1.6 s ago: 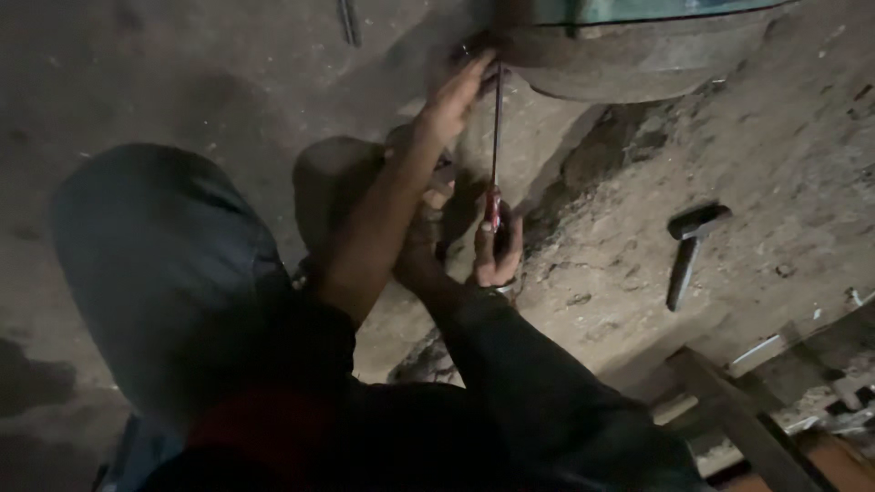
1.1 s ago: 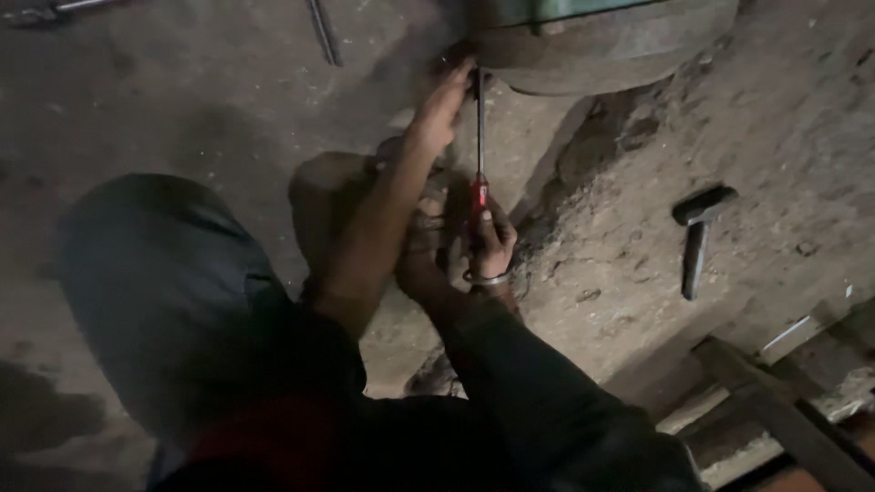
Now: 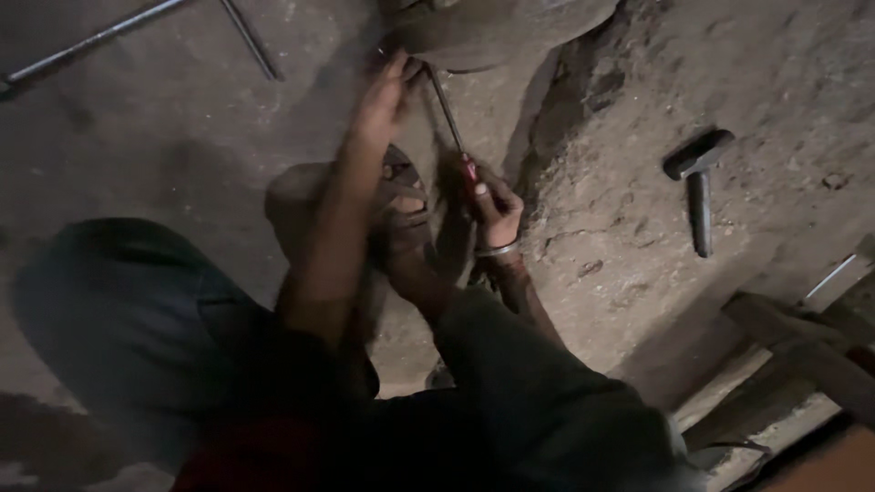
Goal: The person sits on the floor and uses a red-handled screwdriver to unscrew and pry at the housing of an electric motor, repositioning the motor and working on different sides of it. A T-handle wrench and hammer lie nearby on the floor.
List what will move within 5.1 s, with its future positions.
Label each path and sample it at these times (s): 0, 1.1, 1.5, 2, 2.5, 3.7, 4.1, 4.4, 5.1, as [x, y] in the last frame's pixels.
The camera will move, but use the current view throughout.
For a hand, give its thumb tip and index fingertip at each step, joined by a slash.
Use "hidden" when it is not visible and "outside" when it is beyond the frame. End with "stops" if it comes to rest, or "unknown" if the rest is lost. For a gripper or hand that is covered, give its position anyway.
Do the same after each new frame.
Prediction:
red-handled screwdriver: [457, 144] [451, 148] [454, 141] [453, 140] [463, 162] [464, 176] stops
left hand: [415, 32]/[423, 11] [410, 20]/[420, 8] [417, 27]/[431, 11] [416, 22]/[416, 5] [454, 68]/[441, 64] [407, 31]/[412, 1] [407, 14]/outside [406, 17]/outside [402, 8]/outside
right hand: [477, 169]/[468, 149] [445, 158]/[467, 142] [443, 132]/[459, 132] [430, 114]/[445, 106] [438, 103]/[450, 103] [451, 142]/[463, 133] [541, 42]/outside outside outside

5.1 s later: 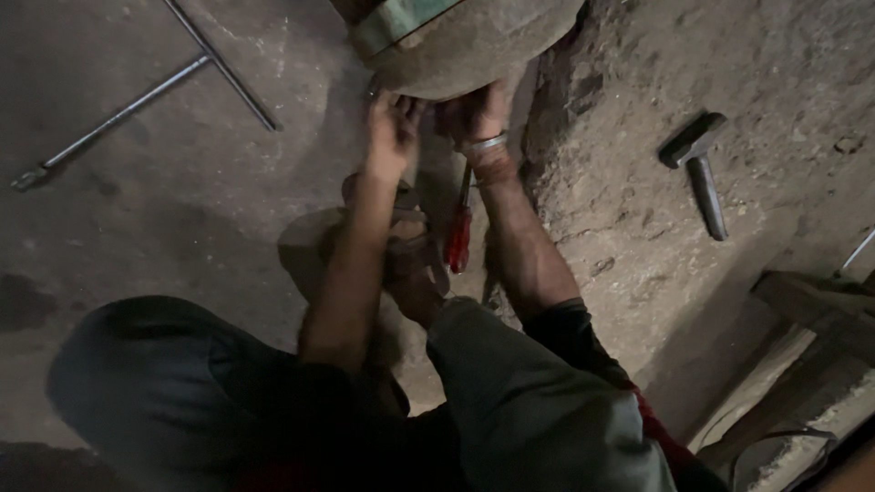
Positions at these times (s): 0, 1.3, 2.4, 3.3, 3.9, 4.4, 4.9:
left hand: [384, 46]/[396, 26] [381, 47]/[386, 33] [383, 53]/[374, 29] [389, 54]/[387, 35] [378, 65]/[379, 51] [380, 57]/[394, 45] [389, 59]/[390, 42]
right hand: [530, 5]/outside outside outside [512, 10]/outside [439, 15]/outside [502, 19]/outside [493, 18]/outside

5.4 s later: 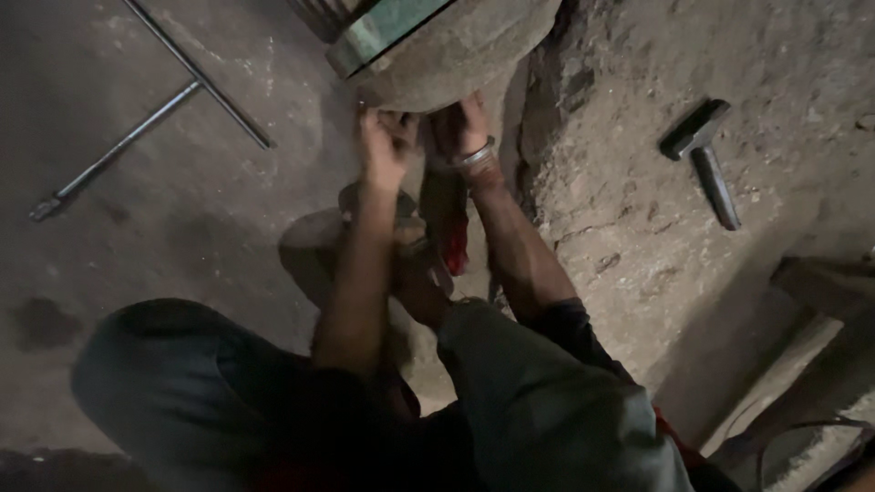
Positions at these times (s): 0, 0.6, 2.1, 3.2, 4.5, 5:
green ribbed electric motor: [424, 36] [424, 36] [424, 36] [424, 36] [424, 36] outside
left hand: [374, 71]/[386, 52] [363, 70]/[381, 52] [382, 67]/[368, 38] [409, 119]/[390, 96] [451, 119]/outside [438, 111]/outside
right hand: [467, 19]/outside [463, 20]/outside [465, 27]/outside [463, 41]/[443, 3] [634, 5]/[622, 1] unknown

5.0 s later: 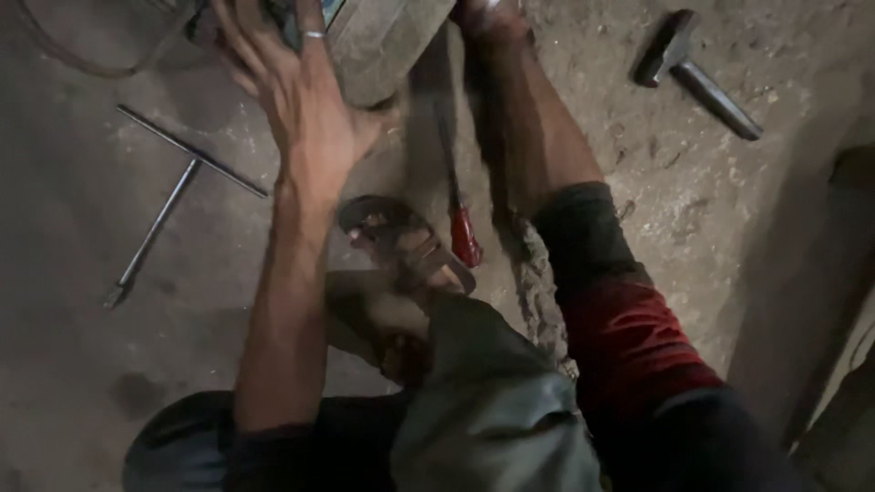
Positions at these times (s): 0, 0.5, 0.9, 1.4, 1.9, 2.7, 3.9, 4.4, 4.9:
red-handled screwdriver: [453, 187] [453, 187] [434, 197] [430, 171] [435, 168] [415, 181] [412, 178] [433, 175] [418, 172]
green ribbed electric motor: [308, 30] [285, 79] [239, 52] [256, 40] [245, 4] [259, 17] stops
left hand: [393, 115]/outside [311, 189]/[230, 66] [287, 190]/[204, 62] [327, 150]/[287, 27] [397, 114]/[433, 77] [385, 154]/[374, 141] [399, 152]/[376, 124] [398, 148]/[387, 136] [401, 144]/[391, 134]

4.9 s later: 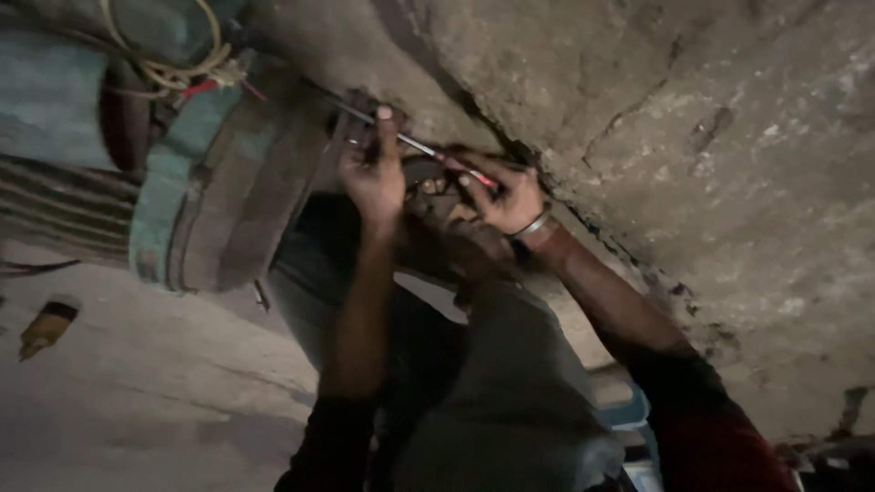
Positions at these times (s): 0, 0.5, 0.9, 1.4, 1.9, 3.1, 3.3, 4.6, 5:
red-handled screwdriver: [412, 142] [401, 154] [404, 151] [406, 150] [407, 146] [404, 155] [417, 149] hidden [414, 174]
green ribbed electric motor: [134, 153] [134, 153] [134, 153] [134, 153] [134, 153] [134, 153] [134, 153] [104, 128] [35, 124]
left hand: [385, 112]/[376, 97] [351, 126]/[346, 105] [351, 127]/[342, 102] [350, 126]/[344, 103] [351, 120]/[352, 98] [362, 129]/[361, 118] [366, 131]/[366, 114] [289, 162]/[141, 118] [308, 138]/[143, 71]
right hand: [462, 178]/[454, 155] [455, 199]/[445, 179] [459, 195]/[447, 169] [463, 194]/[449, 171] [461, 200]/[457, 164] [470, 206]/[459, 209] [484, 209]/[479, 190] outside outside

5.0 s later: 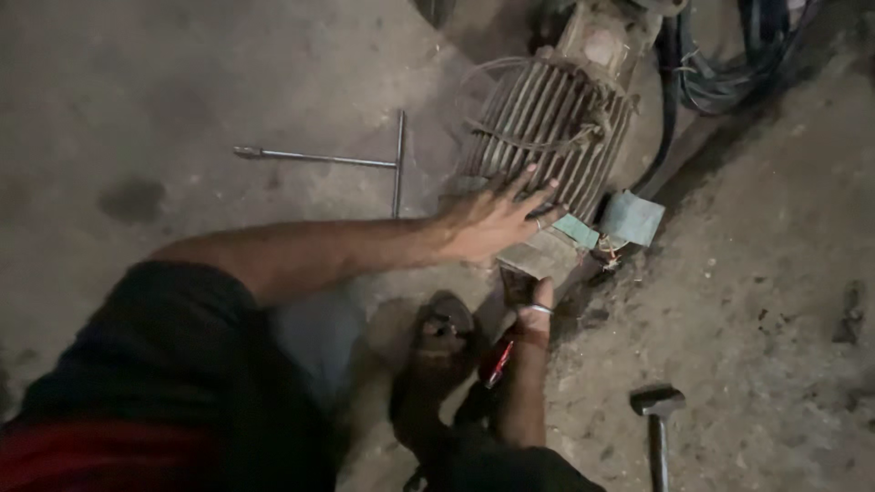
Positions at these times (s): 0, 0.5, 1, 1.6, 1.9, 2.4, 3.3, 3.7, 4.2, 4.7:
green ribbed electric motor: [550, 153] [557, 174] [552, 211] [537, 214] [527, 219] [525, 223] [534, 206] [556, 152] [550, 114] [561, 124]
left hand: [488, 259]/[558, 205] [501, 263]/[571, 213] [488, 276]/[562, 214] [484, 270]/[555, 225] [486, 277]/[569, 240] [515, 271]/[554, 248] [531, 275]/[552, 254] [565, 281]/[574, 256] [581, 173]/[594, 143] [526, 220]/[575, 188]
right hand: [547, 255]/[525, 237] [515, 267]/[525, 256] [541, 245]/[530, 240] [542, 251]/[530, 243] [543, 257]/[529, 246] [547, 250]/[536, 229] [555, 231]/[555, 212] [580, 228]/[558, 211] [446, 162]/[439, 135] [529, 236]/[533, 202]

